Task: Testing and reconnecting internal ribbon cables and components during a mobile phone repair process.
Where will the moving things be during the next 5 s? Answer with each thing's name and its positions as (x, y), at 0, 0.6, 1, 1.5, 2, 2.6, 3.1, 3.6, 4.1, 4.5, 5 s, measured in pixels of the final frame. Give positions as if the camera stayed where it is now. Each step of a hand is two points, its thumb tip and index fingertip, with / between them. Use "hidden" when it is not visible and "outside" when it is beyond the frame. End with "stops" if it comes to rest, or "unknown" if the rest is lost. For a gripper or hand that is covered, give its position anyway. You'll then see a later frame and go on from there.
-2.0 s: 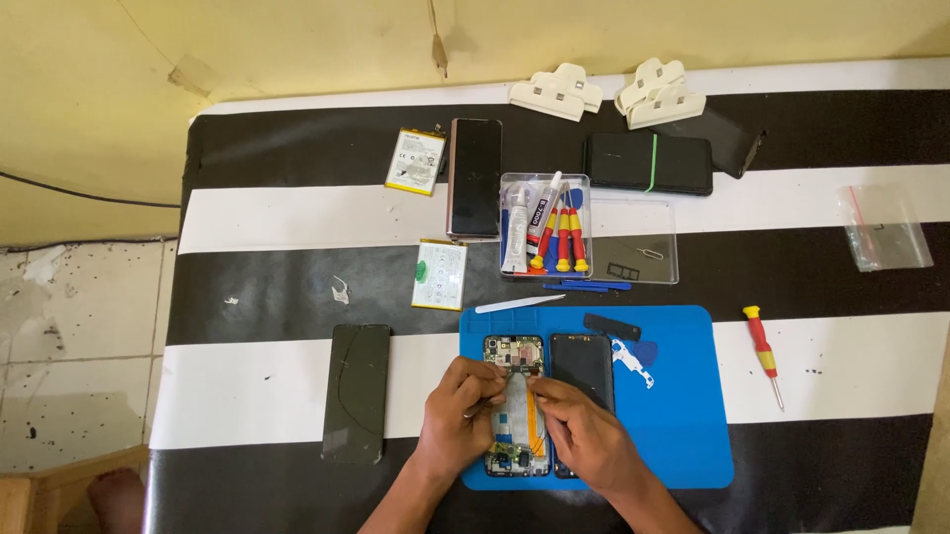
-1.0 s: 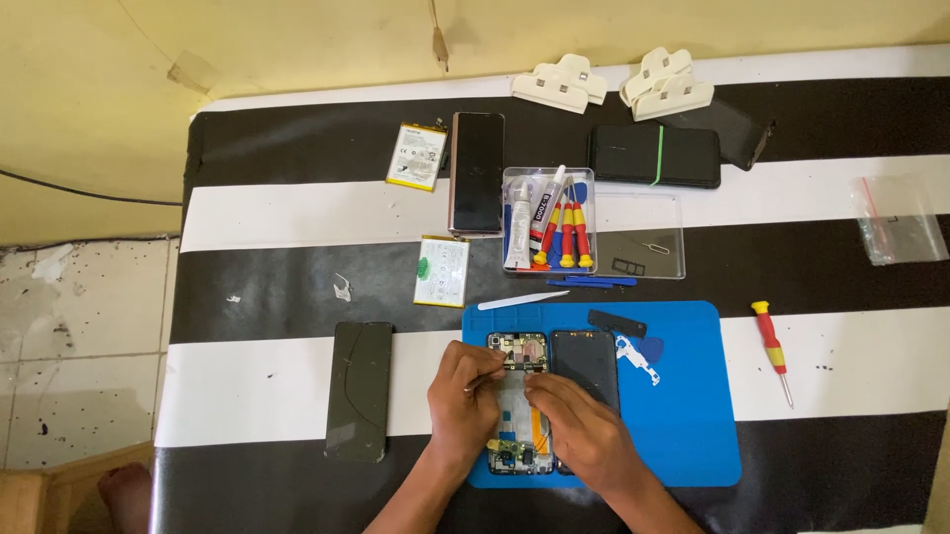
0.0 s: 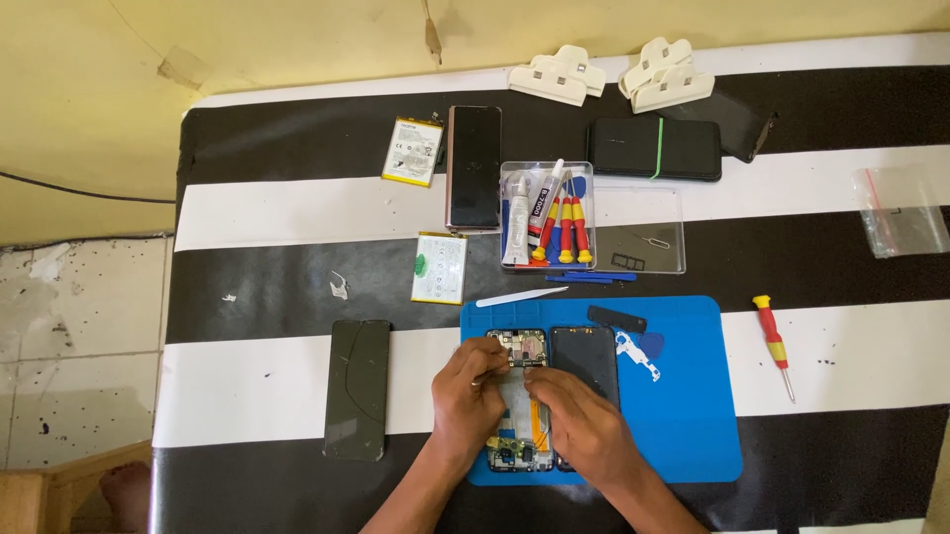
metal tweezers: (485, 378) (479, 382) (482, 388) (488, 400) (485, 399) (489, 398) (486, 399) (482, 402) (478, 395) (475, 394) (431, 354)
left hand: (482, 374)/(500, 369) (480, 374)/(497, 370) (480, 383)/(499, 381) (484, 382)/(505, 387) (480, 383)/(502, 384) (483, 381)/(503, 387) (482, 383)/(499, 389) (483, 381)/(499, 386) (476, 381)/(497, 382) (476, 378)/(494, 380) (450, 343)/(455, 338)
right hand: (536, 405)/(531, 388) (547, 394)/(538, 379) (555, 389)/(535, 377) (551, 393)/(534, 379) (539, 406)/(535, 387) (547, 398)/(541, 386) (551, 394)/(542, 382) (547, 392)/(545, 379) (539, 392)/(536, 379) (542, 394)/(537, 381) (542, 400)/(538, 382)

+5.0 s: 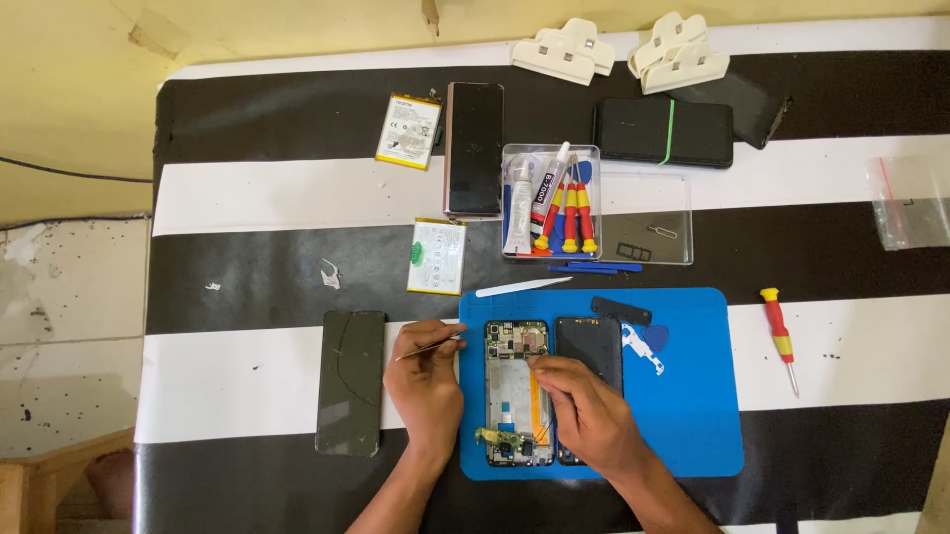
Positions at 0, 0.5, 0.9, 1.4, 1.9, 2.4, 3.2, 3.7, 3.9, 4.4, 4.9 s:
metal tweezers: (429, 349) (434, 346) (443, 350) (442, 350) (442, 350) (445, 361) (457, 365) (475, 382) (477, 385) stops
left hand: (449, 337)/(455, 332) (455, 337)/(459, 330) (462, 339)/(466, 332) (464, 336)/(466, 330) (462, 338)/(466, 331) (463, 345)/(467, 346) (471, 351)/(477, 352) (480, 370)/(494, 374) stops

